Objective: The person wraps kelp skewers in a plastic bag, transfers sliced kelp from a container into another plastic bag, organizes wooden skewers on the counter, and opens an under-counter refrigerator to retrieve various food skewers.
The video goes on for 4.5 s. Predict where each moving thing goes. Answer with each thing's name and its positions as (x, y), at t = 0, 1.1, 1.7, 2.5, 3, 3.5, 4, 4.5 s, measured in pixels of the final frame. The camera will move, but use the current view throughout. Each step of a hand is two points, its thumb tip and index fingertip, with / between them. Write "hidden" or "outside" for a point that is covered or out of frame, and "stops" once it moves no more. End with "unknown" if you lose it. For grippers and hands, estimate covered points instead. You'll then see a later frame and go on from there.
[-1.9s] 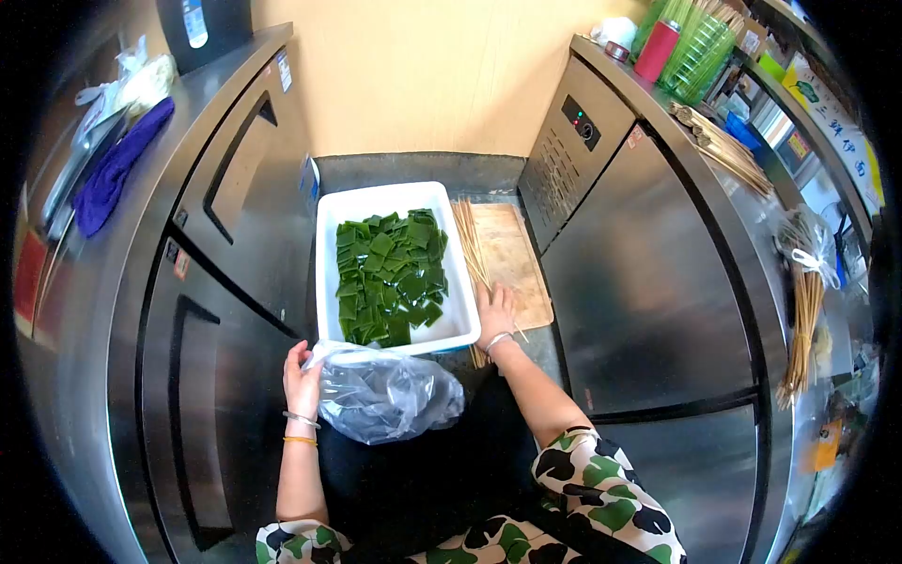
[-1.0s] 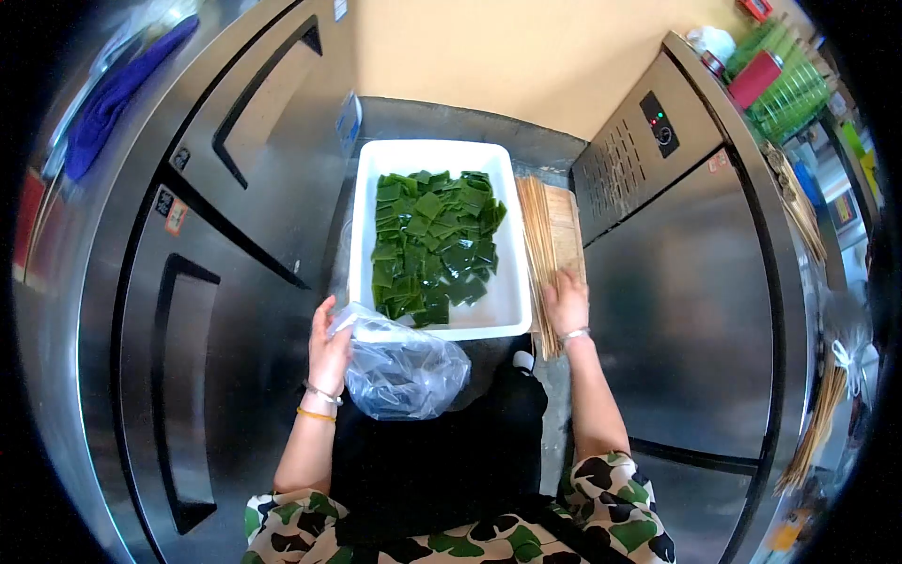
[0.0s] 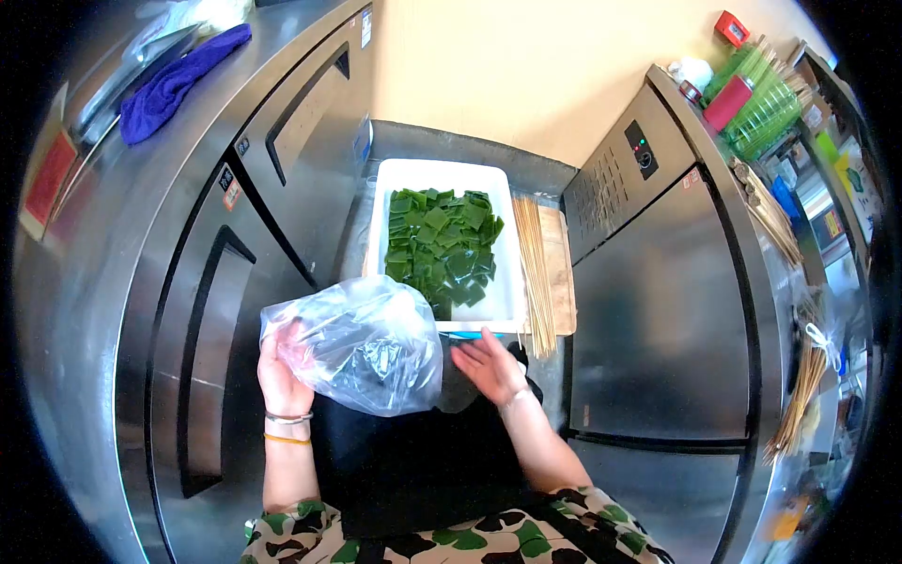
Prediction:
white plastic tub: (447, 245) (447, 245) (447, 245) (447, 245) (447, 245) (439, 249) (441, 247) (424, 329)
clear plastic bag: (359, 345) (412, 143) (413, 137) (432, 146) (442, 163) (444, 167) (444, 152) (418, 191)
pile of sliced green kelp: (443, 248) (443, 248) (443, 248) (443, 248) (443, 248) (435, 258) (433, 253) (409, 340)
left hand: (273, 325)/(290, 312) (350, 136)/(348, 126) (361, 133)/(362, 125) (376, 151)/(377, 144) (368, 186)/(374, 174) (379, 205)/(384, 199) (368, 190)/(374, 177) (330, 231)/(328, 221)
right hand: (486, 330)/(476, 335) (470, 136)/(458, 124) (456, 152)/(448, 133) (491, 141)/(496, 138) (505, 190)/(509, 187) (503, 201)/(503, 196) (510, 189)/(510, 185) (507, 301)/(508, 255)

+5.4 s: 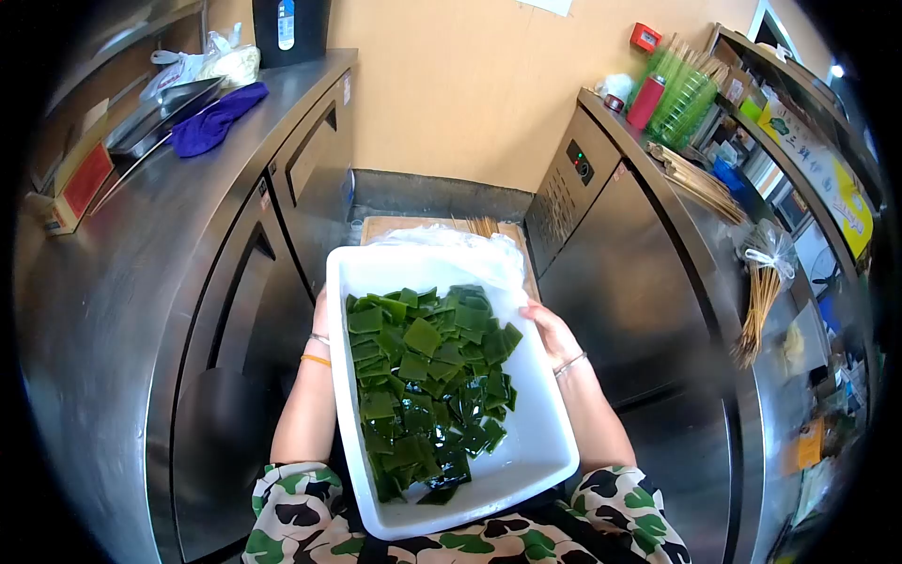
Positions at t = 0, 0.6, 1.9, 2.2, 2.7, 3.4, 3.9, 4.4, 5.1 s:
white plastic tub: (444, 388) (432, 377) (431, 361) (428, 361) (425, 359) (433, 348) (475, 335) (501, 318) (487, 297)
clear plastic bag: (454, 257) (446, 259) (427, 282) (419, 284) (415, 296) (429, 293) (421, 287) (433, 301) (432, 291)
pile of sliced green kelp: (427, 388) (414, 381) (418, 370) (415, 373) (414, 376) (423, 375) (462, 353) (466, 335) (441, 308)
left hand: (341, 271)/(352, 263) (341, 244)/(346, 246) (378, 247)/(376, 235) (370, 262)/(373, 253) (354, 286)/(355, 281) (353, 279)/(371, 277) (356, 284)/(372, 276) (365, 289)/(377, 286) (379, 298)/(385, 295)
right hand: (517, 319)/(504, 298) (502, 304)/(510, 291) (483, 305)/(489, 302) (476, 297)/(482, 291) (480, 308)/(488, 304) (505, 296)/(495, 288) (500, 255)/(489, 258) (495, 259)/(487, 260) (470, 228)/(465, 237)

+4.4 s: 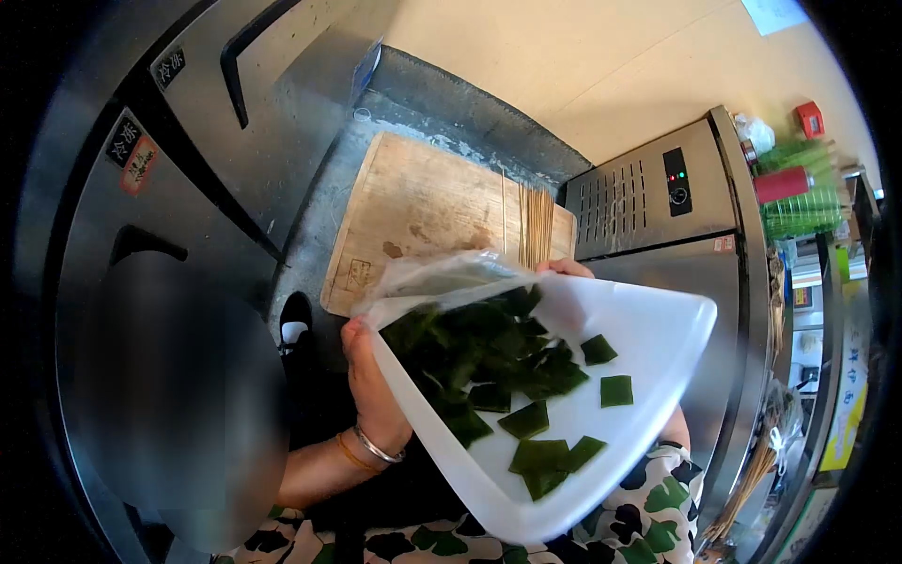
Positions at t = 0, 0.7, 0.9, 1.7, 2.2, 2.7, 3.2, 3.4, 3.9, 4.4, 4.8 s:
white plastic tub: (536, 388) (533, 365) (536, 359) (567, 340) (575, 329) (557, 313) (551, 306) (566, 285) (556, 272) (578, 322) (598, 335)
clear plastic bag: (440, 279) (444, 270) (443, 270) (450, 250) (449, 238) (439, 231) (440, 206) stops
pile of sliced green kelp: (472, 352) (454, 313) (454, 308) (447, 274) (436, 263) (430, 248) (436, 212) stops
left hand: (361, 328)/(381, 317) (379, 329)/(389, 318) (368, 326)/(383, 325) (376, 306)/(392, 298) (380, 283)/(396, 283) (385, 285)/(392, 269) (372, 261)/(361, 223) (440, 313)/(452, 263) (441, 323)/(433, 306) (528, 358)/(572, 329) (654, 343)/(680, 325)
right hand: (547, 275)/(535, 268) (544, 239)/(531, 247) (536, 252)/(532, 247) (556, 211)/(552, 212) (568, 183)/(559, 189) (567, 167)/(543, 182) (637, 172)/(609, 209) (623, 157)/(600, 200) (624, 133)/(602, 176) (645, 175)/(629, 210) (628, 165)/(624, 211)

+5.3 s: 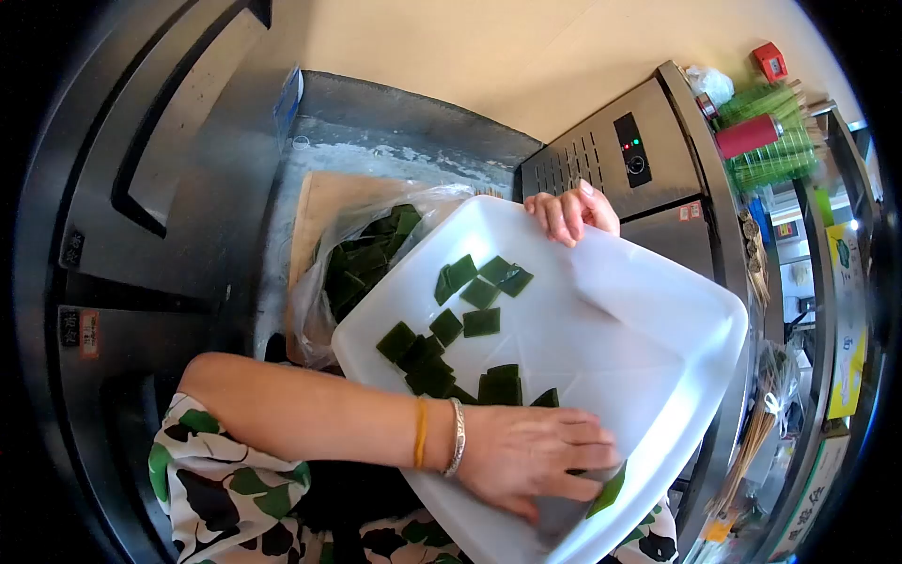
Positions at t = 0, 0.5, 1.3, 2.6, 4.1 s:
white plastic tub: (543, 374) (551, 376) (545, 357) stops
left hand: (540, 506)/(591, 482) (449, 369)/(467, 371) (456, 285)/(468, 283) (425, 304)/(445, 294) (453, 349)/(486, 315)
right hand: (581, 188)/(579, 234) (605, 189)/(598, 239) (591, 158)/(593, 210) (600, 146)/(606, 203) (595, 138)/(603, 197)

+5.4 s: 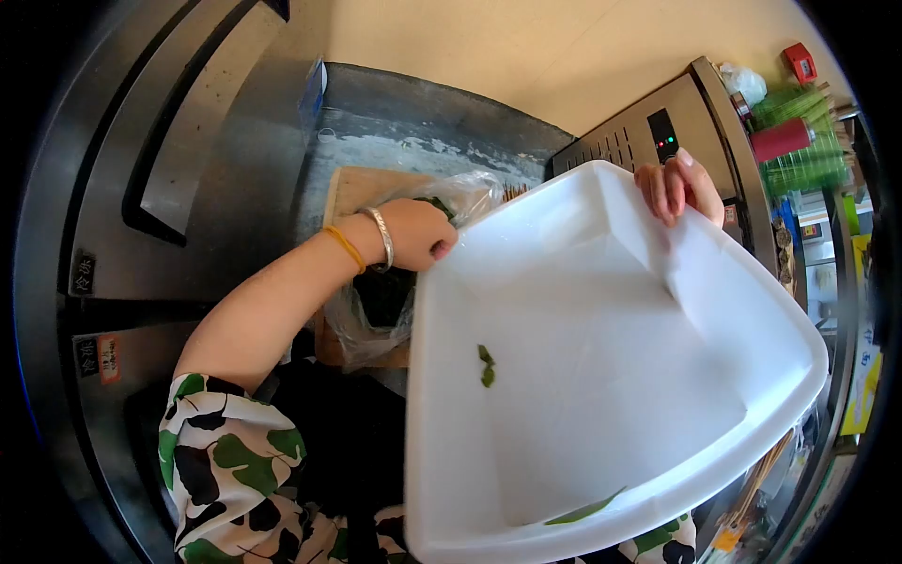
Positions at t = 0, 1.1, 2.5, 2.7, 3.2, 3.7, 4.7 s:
white plastic tub: (599, 367) (596, 441) hidden hidden hidden hidden hidden
left hand: (424, 256)/(428, 257) (506, 362)/(487, 349) outside outside outside outside (308, 344)/(311, 339)
right hand: (684, 152)/(686, 209) (768, 317)/(734, 349) unknown

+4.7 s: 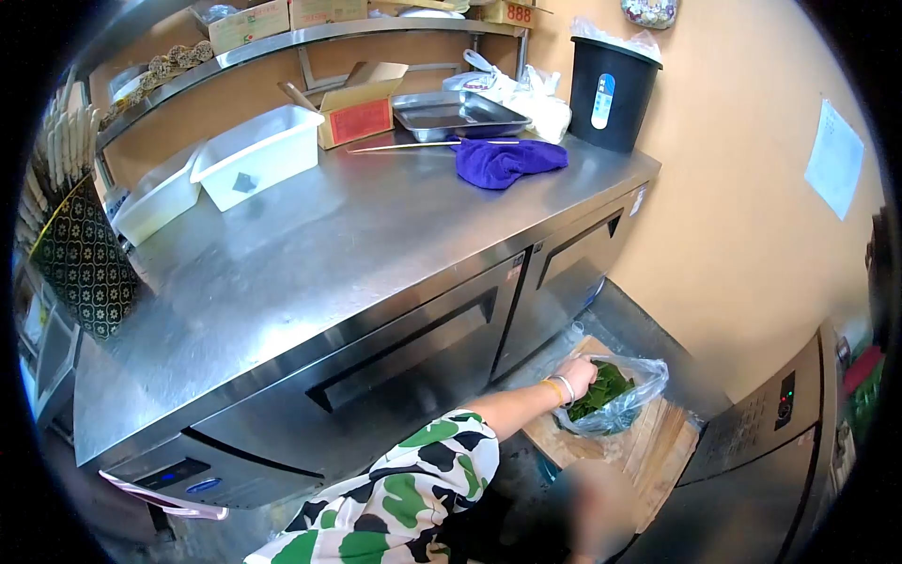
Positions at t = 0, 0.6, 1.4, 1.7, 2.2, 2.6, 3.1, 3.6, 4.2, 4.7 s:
pile of sliced green kelp: (600, 389) (600, 389) (600, 389) (600, 389) (600, 389) (600, 389) (596, 391) (616, 390) (627, 399) (628, 404)
left hand: (586, 382)/(588, 381) (261, 133)/(246, 137) (244, 166)/(247, 156) (245, 130)/(243, 132) (637, 346)/(631, 342) (606, 377)/(616, 376) (578, 384)/(583, 375) (590, 343)/(591, 349) (631, 373)/(640, 351) (626, 405)/(622, 408)
right hand: (586, 483)/(589, 479) (569, 486)/(574, 478) (567, 481)/(567, 481) (569, 483)/(570, 483) (603, 459)/(601, 458) (639, 406)/(646, 407) (645, 393)/(647, 391) (678, 390)/(675, 390) (656, 404)/(659, 402) (628, 404)/(633, 396)

